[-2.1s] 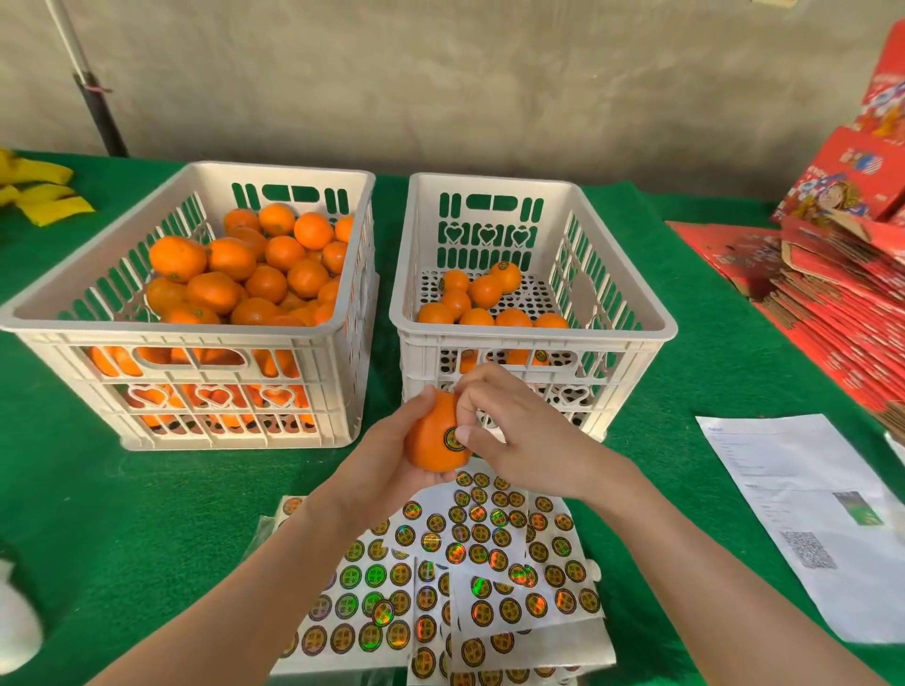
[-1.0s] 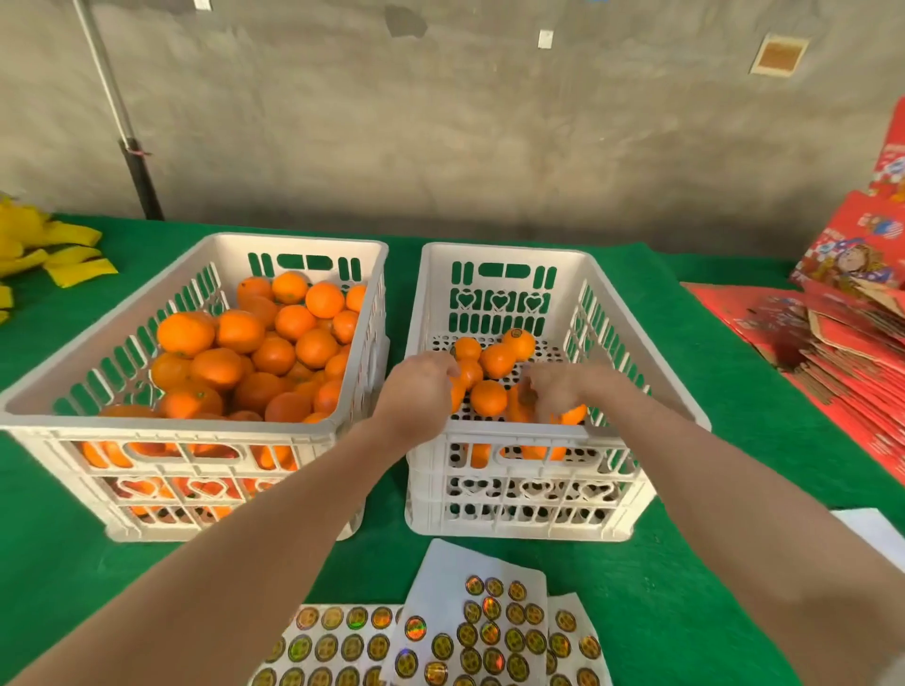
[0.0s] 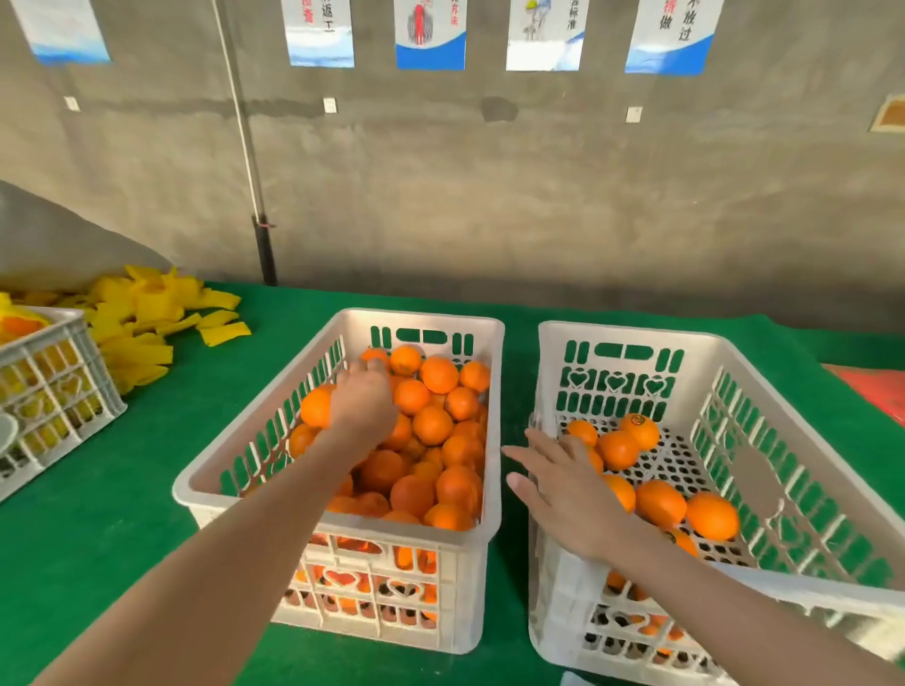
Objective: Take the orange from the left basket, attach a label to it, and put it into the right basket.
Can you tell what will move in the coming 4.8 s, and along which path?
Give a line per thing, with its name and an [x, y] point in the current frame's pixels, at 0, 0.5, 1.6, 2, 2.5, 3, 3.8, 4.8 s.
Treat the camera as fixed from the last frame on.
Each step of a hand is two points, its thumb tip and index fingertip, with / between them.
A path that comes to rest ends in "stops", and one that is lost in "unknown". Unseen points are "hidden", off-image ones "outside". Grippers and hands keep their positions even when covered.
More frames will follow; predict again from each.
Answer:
orange: [318, 406] [341, 396] outside outside outside outside [613, 661] [651, 577]
partly used sticker sheet: [575, 679] [575, 679] outside outside outside outside stops
round holographic sticker: hidden hidden hidden hidden outside outside outside [693, 618]
left hand: [371, 396]/[373, 362] [322, 413]/[330, 380] outside/[548, 684] outside outside outside [626, 634]/[633, 627] [626, 533]/[661, 534]
right hand: [510, 469]/[501, 435] [516, 468]/[508, 441] outside outside outside outside/[659, 637] [660, 679]/outside [628, 652]/[679, 550]

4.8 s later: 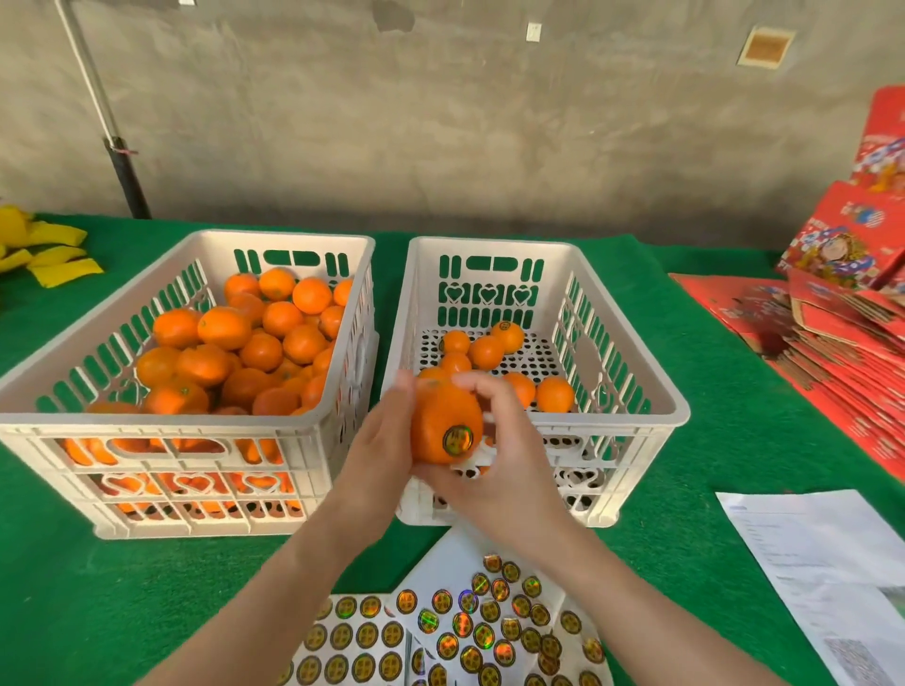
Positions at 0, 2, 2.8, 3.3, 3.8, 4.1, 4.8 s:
orange: [445, 423] [527, 365] stops
orange: hidden [265, 328] [391, 564] [398, 553] [419, 551] [419, 548] [423, 522]
partly used sticker sheet: [474, 605] [474, 605] [478, 654] [497, 638] [503, 627] [500, 621] [485, 603]
round holographic sticker: hidden hidden hidden hidden [446, 587] [448, 589] [479, 445]
left hand: [417, 387]/[445, 383] [291, 327]/[246, 303] [400, 558]/[389, 536] [405, 530]/[413, 536] [427, 525]/[438, 529] [424, 524]/[434, 526] [395, 465]/[449, 480]
right hand: [403, 471]/[439, 384] [430, 376]/[427, 375] [440, 565]/[433, 580] [449, 597]/[431, 580] [466, 578]/[455, 560] [455, 583]/[456, 590] [420, 561]/[475, 457]

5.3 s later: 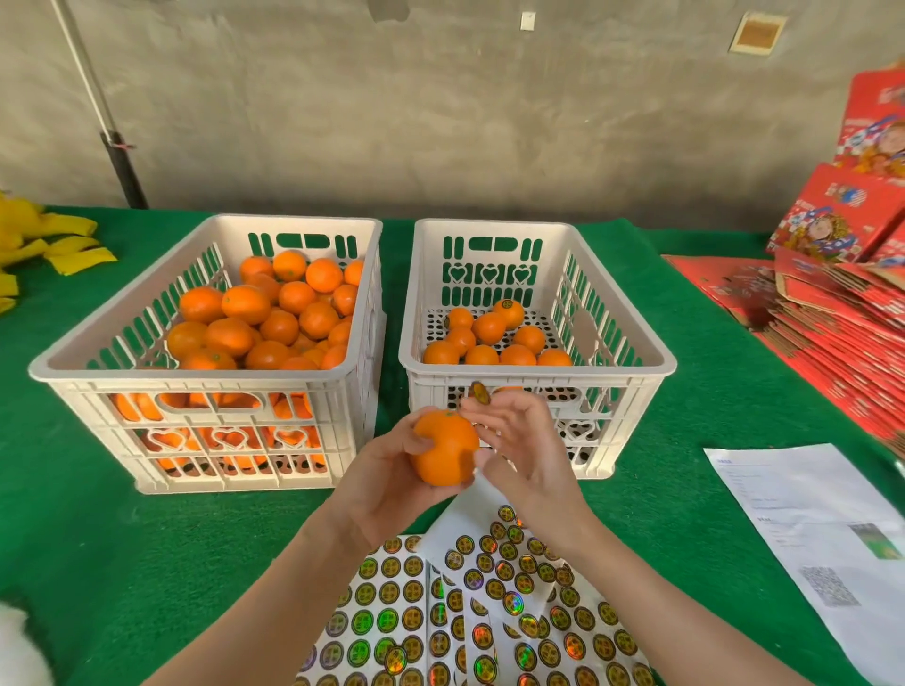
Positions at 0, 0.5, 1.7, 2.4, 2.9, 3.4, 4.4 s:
orange: [444, 448] [439, 437] [517, 321] hidden hidden hidden hidden
orange: hidden hidden hidden hidden hidden [322, 283] [452, 498]
round holographic sticker: [481, 393] [456, 453] [521, 315] hidden hidden hidden hidden
left hand: [444, 446]/[463, 415] [441, 406]/[456, 402] [453, 324]/[459, 324] [407, 313]/[412, 284] unknown
right hand: [471, 450]/[481, 408] [458, 445]/[463, 455] [520, 348]/[522, 321] [423, 314]/[419, 309] [409, 321]/[403, 312] [426, 309]/[420, 307] [527, 490]/[510, 492]

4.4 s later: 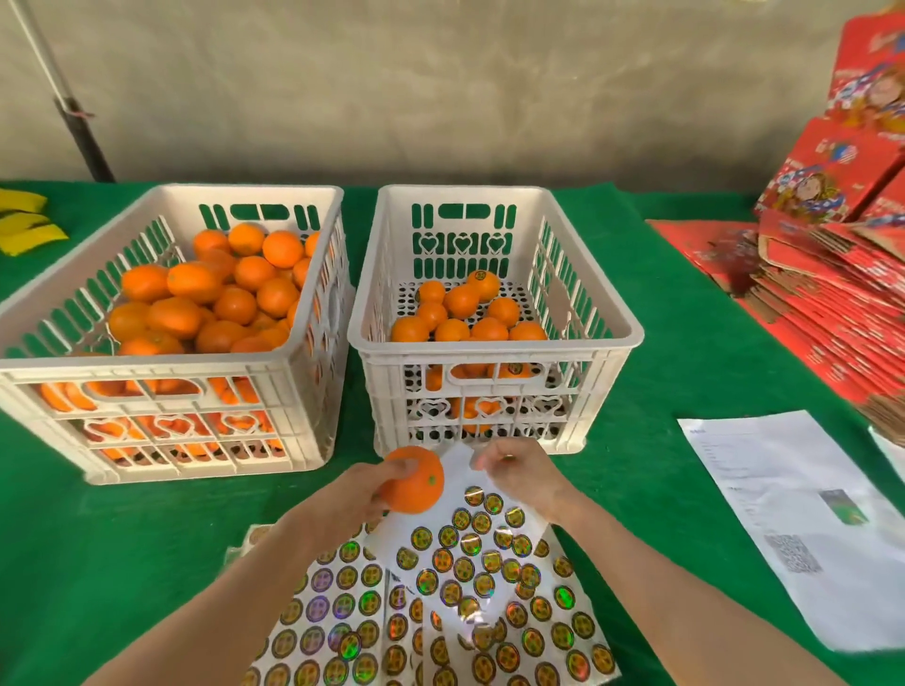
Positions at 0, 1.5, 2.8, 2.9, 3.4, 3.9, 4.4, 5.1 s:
orange: [412, 480] [414, 409] [423, 304] [439, 257] [478, 315] [469, 303] stops
round holographic sticker: hidden [441, 373] [421, 301] [439, 240] [465, 313] hidden hidden hidden
left hand: [421, 460]/[412, 459] [399, 374]/[418, 368] [369, 240]/[434, 270] [390, 225]/[421, 254] [430, 312]/[419, 317] [425, 310]/[419, 319] [412, 300]/[406, 324] [427, 473]/[397, 432]
right hand: [491, 468]/[471, 472] [437, 378]/[442, 371] [373, 345]/[409, 257] [404, 280]/[438, 212] [462, 304]/[459, 290] [455, 224]/[450, 211] [466, 488]/[486, 465] [461, 480]/[452, 485]

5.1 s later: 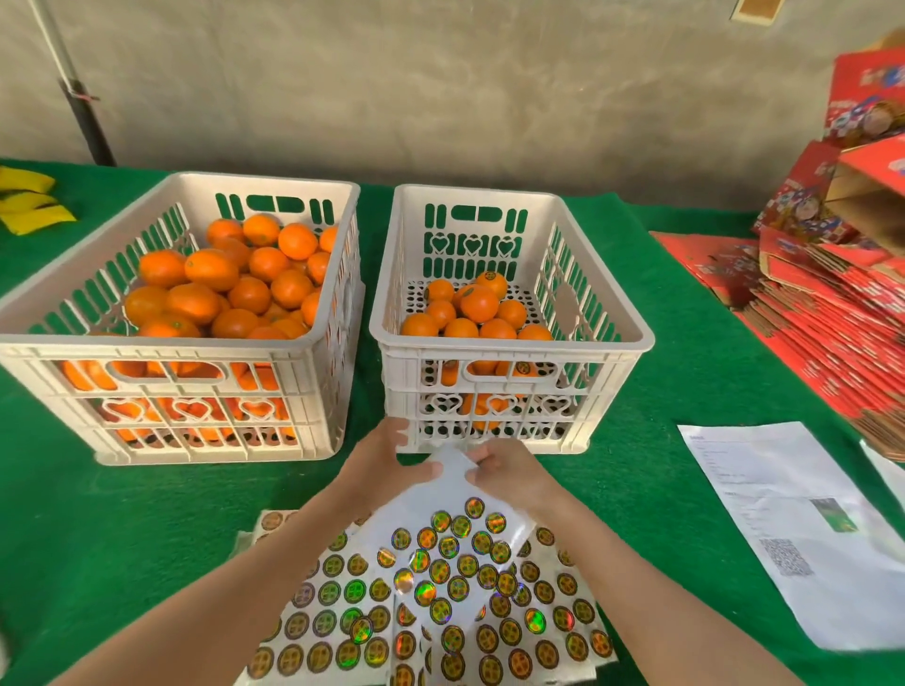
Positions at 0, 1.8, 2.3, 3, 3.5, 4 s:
orange: hidden hidden hidden [297, 243] [362, 281] [384, 343]
partly used sticker sheet: [447, 540] [456, 507] stops
round holographic sticker: [474, 475] [355, 225] [337, 223] [366, 207] [403, 200] [389, 345]
left hand: [440, 465]/[409, 425] [311, 300]/[320, 299] unknown
right hand: [471, 474]/[463, 478] [361, 281]/[358, 232] [344, 277]/[332, 224] [341, 260]/[362, 201] [358, 310]/[396, 203] [392, 343]/[392, 351]

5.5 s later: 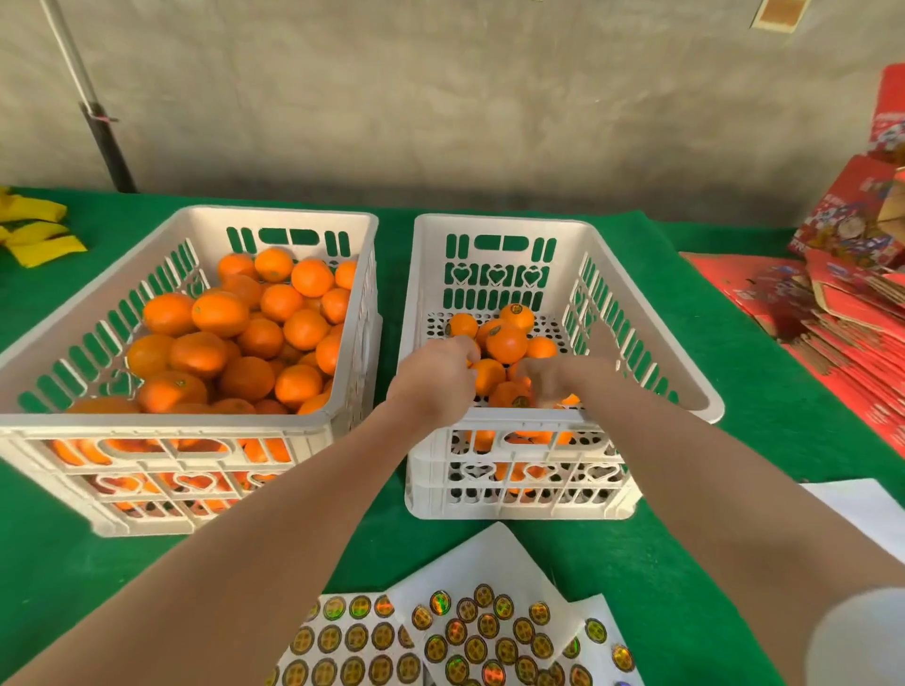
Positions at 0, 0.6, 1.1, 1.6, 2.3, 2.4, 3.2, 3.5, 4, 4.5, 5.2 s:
orange: [199, 354] [199, 354] [199, 354] [199, 354] [199, 354] [199, 354] [201, 353] [216, 352] [274, 311] [349, 363] [388, 381]
partly used sticker sheet: [484, 615] [483, 620] [473, 610] [467, 613] [473, 585] stops
round holographic sticker: hidden hidden [527, 602] [531, 599] [540, 579] [507, 535] [285, 268] [290, 267] [320, 304] [350, 365] [392, 380]
left hand: [467, 361]/[474, 352] [477, 370]/[478, 360] [479, 540]/[443, 505] [472, 554]/[459, 549] [479, 536]/[475, 513] [474, 512]/[479, 513] [193, 333]/[188, 334] [227, 349]/[207, 344] [283, 345]/[272, 259] [335, 321]/[366, 317] [383, 337]/[406, 346]
right hand: [538, 406]/[522, 380] [508, 569]/[526, 544] [508, 568]/[512, 550] [532, 591]/[525, 584] [548, 563]/[547, 580] [518, 521]/[515, 537] [286, 343]/[286, 259] [303, 336]/[290, 260] [321, 306]/[321, 296] [351, 353]/[344, 363] [347, 404]/[391, 336]

